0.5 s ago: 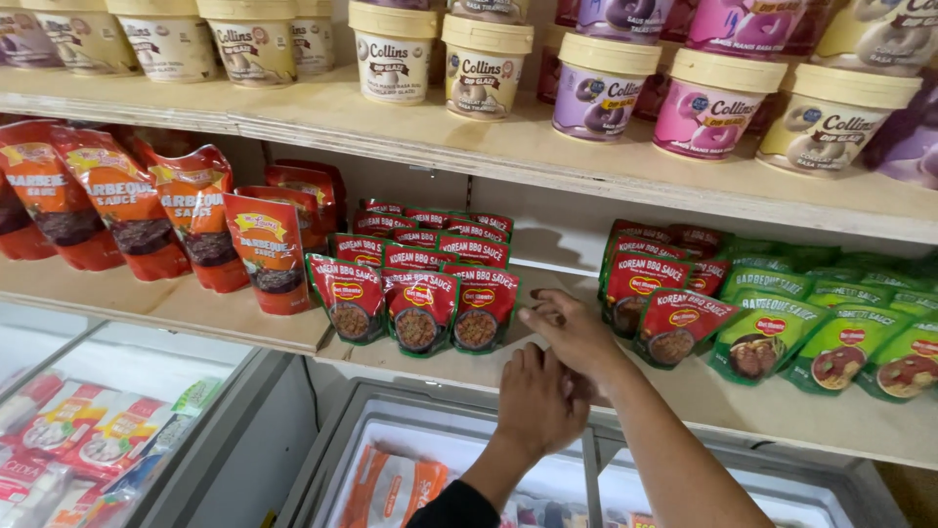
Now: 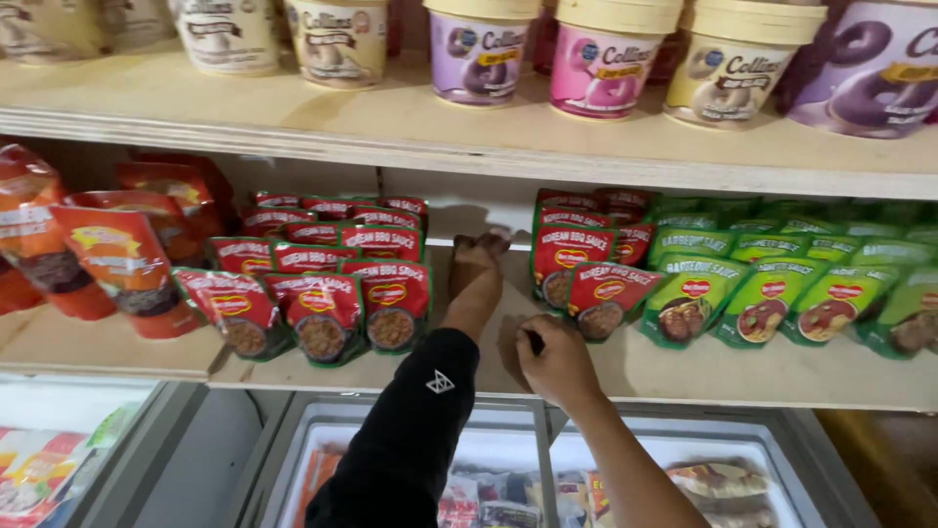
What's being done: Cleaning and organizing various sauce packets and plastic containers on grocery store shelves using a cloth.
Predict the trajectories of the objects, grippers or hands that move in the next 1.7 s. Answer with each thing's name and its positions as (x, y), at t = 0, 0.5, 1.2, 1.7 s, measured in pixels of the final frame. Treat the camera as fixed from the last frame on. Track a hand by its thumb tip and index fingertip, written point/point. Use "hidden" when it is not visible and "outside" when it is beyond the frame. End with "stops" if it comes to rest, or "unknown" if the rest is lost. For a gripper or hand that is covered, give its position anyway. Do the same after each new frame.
small pinkish-brown cloth: (491, 241) (495, 252) (504, 421) (469, 235)
left hand: (488, 250)/(496, 246) (512, 284)/(515, 279) (494, 403)/(489, 405) (486, 259)/(474, 234)

